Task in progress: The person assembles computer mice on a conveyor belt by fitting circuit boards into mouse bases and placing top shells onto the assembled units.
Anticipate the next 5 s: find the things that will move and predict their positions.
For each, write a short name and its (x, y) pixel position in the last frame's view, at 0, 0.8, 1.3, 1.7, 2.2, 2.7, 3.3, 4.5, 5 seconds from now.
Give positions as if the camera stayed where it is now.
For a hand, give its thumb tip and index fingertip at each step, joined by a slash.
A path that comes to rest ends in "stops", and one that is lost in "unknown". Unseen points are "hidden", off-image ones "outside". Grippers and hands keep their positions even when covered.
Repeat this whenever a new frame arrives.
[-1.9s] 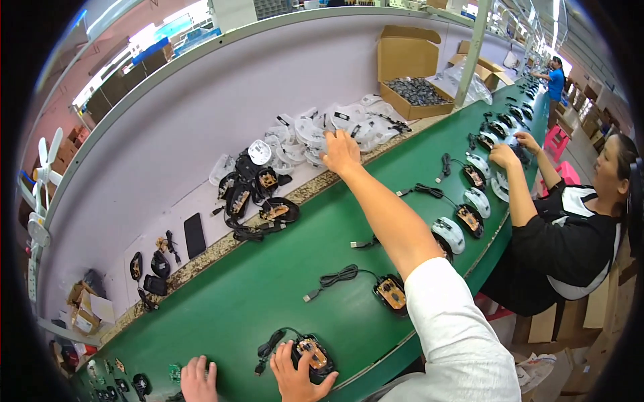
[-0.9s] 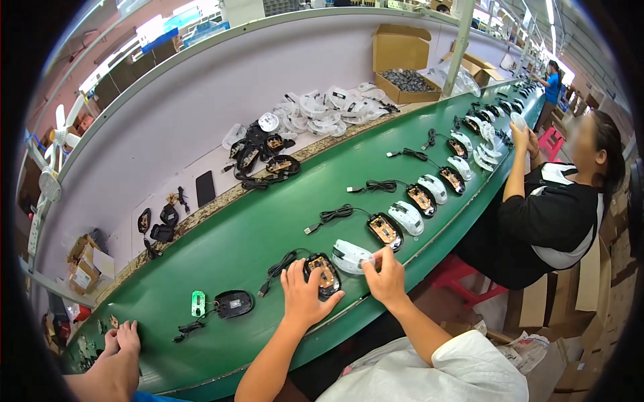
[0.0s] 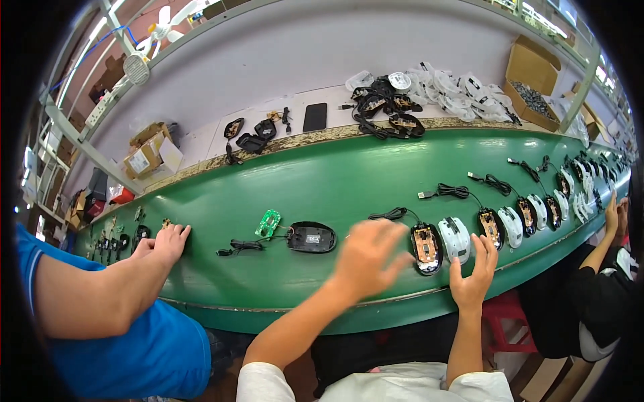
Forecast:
black wired mouse base: (311, 237) (311, 237) (311, 237) (311, 237) (326, 252) (327, 252) (335, 270) (343, 267) (345, 268)
green and orange circuit board: (268, 223) (272, 225) (278, 224) (299, 218) (326, 244) (326, 251) (336, 269) (343, 267) (345, 267)
left hand: (407, 258)/(403, 228) (275, 226)/(274, 224) (283, 225)/(284, 218) (307, 238)/(296, 205) (325, 263)/(311, 231) (332, 266)/(324, 239) (333, 287)/(335, 270) stops
right hand: (458, 260)/(473, 236) (290, 220)/(291, 203) (299, 227)/(299, 221) (318, 221)/(314, 215) (342, 248)/(334, 236) (350, 254)/(345, 248) (362, 273)/(351, 266) (374, 287)/(359, 274) (372, 283)/(358, 269)

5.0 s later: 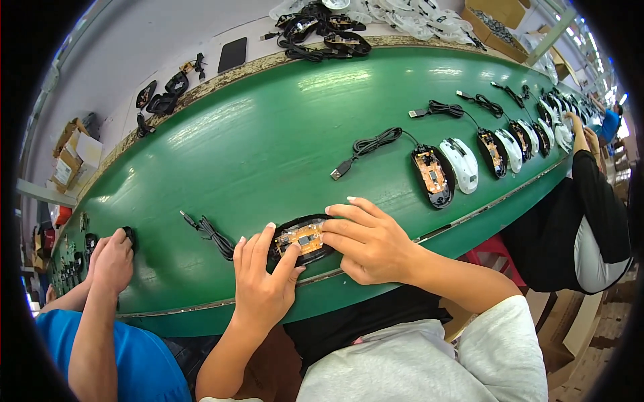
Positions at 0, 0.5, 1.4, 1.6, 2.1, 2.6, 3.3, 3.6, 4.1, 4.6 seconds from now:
black wired mouse base: (302, 240) (303, 239) (287, 223) (273, 224) (282, 219) (282, 219) (282, 219) (282, 219) (282, 219) (298, 214)
green and orange circuit board: (301, 239) (302, 240) (286, 225) (276, 223) (281, 215) (281, 215) (281, 215) (281, 215) (281, 215) (297, 209)
white mouse top shell: hidden hidden hidden hidden hidden hidden (403, 38) (366, 160) (340, 194) (339, 198)
left hand: (296, 265)/(294, 246) (298, 263)/(294, 243) (272, 235)/(269, 211) (282, 245)/(269, 212) (262, 280)/(243, 250) (246, 283)/(236, 268) (253, 280)/(245, 266) (262, 282)/(250, 263) (262, 273)/(251, 249) (294, 246)/(285, 216)
right hand: (344, 249)/(322, 235) (342, 244)/(324, 227) (313, 250)/(300, 222) (303, 268)/(290, 237) (403, 275)/(398, 249) (427, 75)/(426, 60) (417, 24)/(417, 20) (388, 187)/(390, 146) (349, 210)/(364, 178) (334, 222)/(345, 187)

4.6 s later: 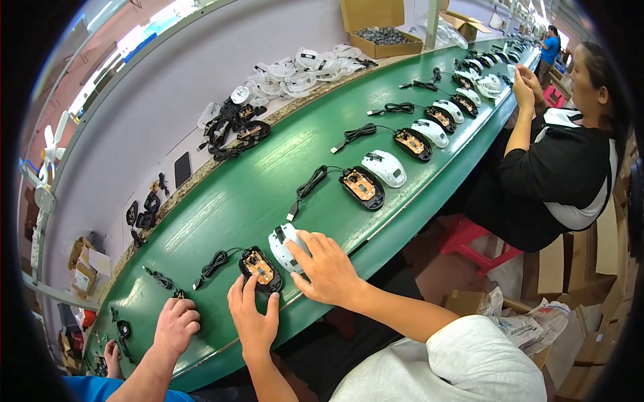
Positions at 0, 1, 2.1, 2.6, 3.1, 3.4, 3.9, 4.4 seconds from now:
black wired mouse base: (261, 270) (289, 256) stops
green and orange circuit board: (259, 267) (286, 253) stops
white mouse top shell: (289, 248) (312, 233) stops
black wired mouse base with circuit board: (180, 301) (180, 301) (224, 317) (219, 319) (217, 303) (221, 303) (226, 304) (232, 305)
white mouse top shell: hidden hidden hidden hidden (295, 92) (293, 90) (293, 62) (243, 241)
left hand: (273, 297)/(257, 276) (236, 313)/(210, 293) (252, 328)/(225, 313) (240, 329)/(218, 312) (242, 339)/(219, 317) (243, 341)/(219, 319) (246, 337)/(221, 313) (249, 328)/(224, 307)
right hand: (295, 269)/(290, 238) (359, 252)/(347, 224) (355, 254)/(344, 229) (317, 205)/(301, 179) (300, 103)/(302, 95) (287, 93)/(298, 90) (293, 65)/(298, 67) (252, 228)/(247, 228)

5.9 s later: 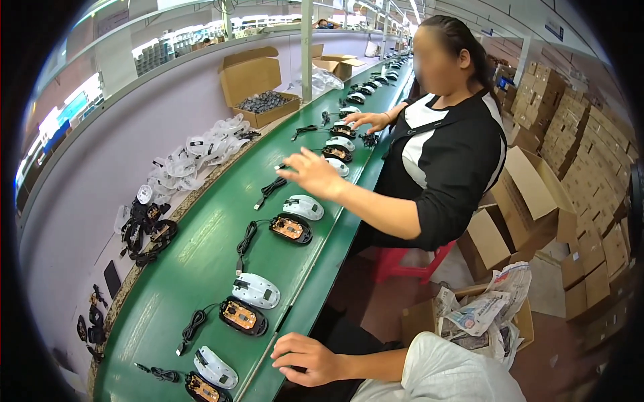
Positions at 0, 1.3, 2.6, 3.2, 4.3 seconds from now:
black wired mouse base: (243, 317) (251, 307) (224, 269) (211, 255) (210, 250)
green and orange circuit board: (240, 315) (247, 308) (220, 267) (208, 253) (208, 249)
white mouse top shell: (257, 290) (257, 282) (241, 246) (229, 234) (240, 224)
black wired mouse base with circuit board: (207, 390) (199, 375) (180, 333) (170, 313) (178, 317)
white mouse top shell: (215, 367) (222, 360) (198, 318) (186, 301) (192, 294)
left hand: outside (240, 377)/(214, 353) (213, 330)/(193, 309) (200, 312)/(181, 291) (199, 330)/(178, 315)
right hand: (284, 367)/(276, 365) (259, 321)/(234, 294) (223, 285)/(211, 266) (210, 272)/(198, 251) (223, 283)/(201, 263)

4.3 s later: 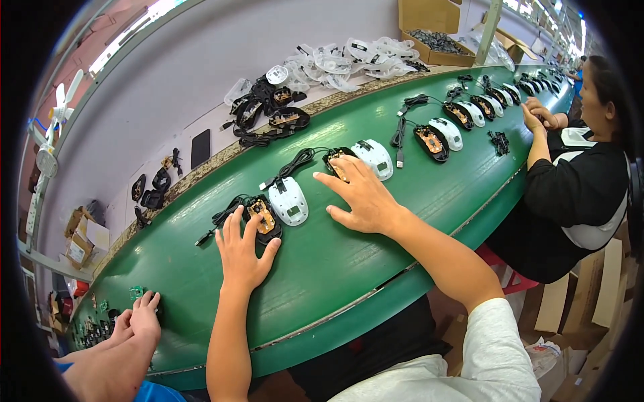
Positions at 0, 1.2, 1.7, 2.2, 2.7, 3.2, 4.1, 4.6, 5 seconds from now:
black wired mouse base: (342, 166) (373, 156) stops
green and orange circuit board: (340, 164) (371, 154) stops
black wired mouse base with circuit board: (262, 222) (287, 204) stops
white mouse top shell: (288, 201) (295, 197) (300, 194) (306, 191) (320, 184) stops
left hand: (275, 241)/(260, 216) (274, 261)/(275, 238) (275, 260)/(275, 242) (276, 259)/(277, 244) (281, 260)/(281, 243) (294, 258)/(290, 243) (276, 263)/(264, 280) stops
right hand: (332, 205)/(319, 174) (314, 224)/(299, 201) (315, 220)/(302, 200) (312, 216)/(309, 209) (317, 215)/(314, 209) (332, 212)/(327, 205) (321, 221)/(336, 222) unknown

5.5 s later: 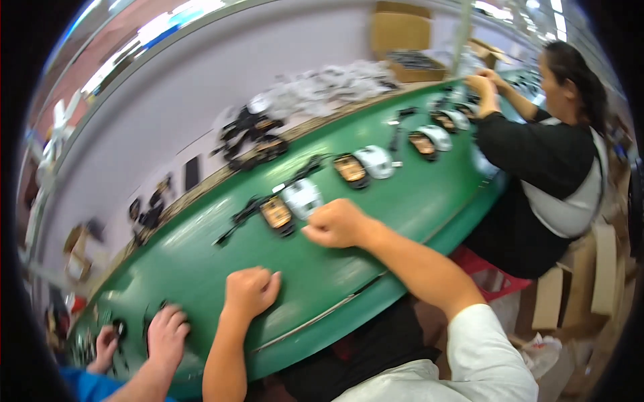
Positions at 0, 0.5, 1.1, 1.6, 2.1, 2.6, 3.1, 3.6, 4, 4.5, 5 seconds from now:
black wired mouse base with circuit board: (156, 330) (156, 330) (224, 307) (233, 294) (235, 288) (232, 283) (232, 282) (220, 263) (224, 265) (227, 263) (225, 256)
white mouse top shell: hidden hidden hidden hidden hidden hidden hidden hidden (348, 83) (356, 60) (353, 242)
left hand: (272, 276)/(261, 291) (283, 341)/(281, 340) (248, 326)/(226, 307) (262, 315)/(250, 293) (262, 320)/(251, 299) (263, 321)/(242, 295) (255, 309)/(244, 290) (236, 281)/(227, 268) (240, 289)/(229, 276) (245, 285)/(233, 272) (246, 269)/(237, 257)
right hand: (309, 228)/(328, 229) (320, 225)/(337, 226) (322, 226)/(338, 227) (318, 229)/(336, 231) (315, 252)/(332, 253) (314, 257)/(331, 257) (309, 241)/(326, 243) (340, 134)/(340, 128) (352, 93)/(354, 81) (361, 54)/(363, 46) (350, 239)/(342, 225)

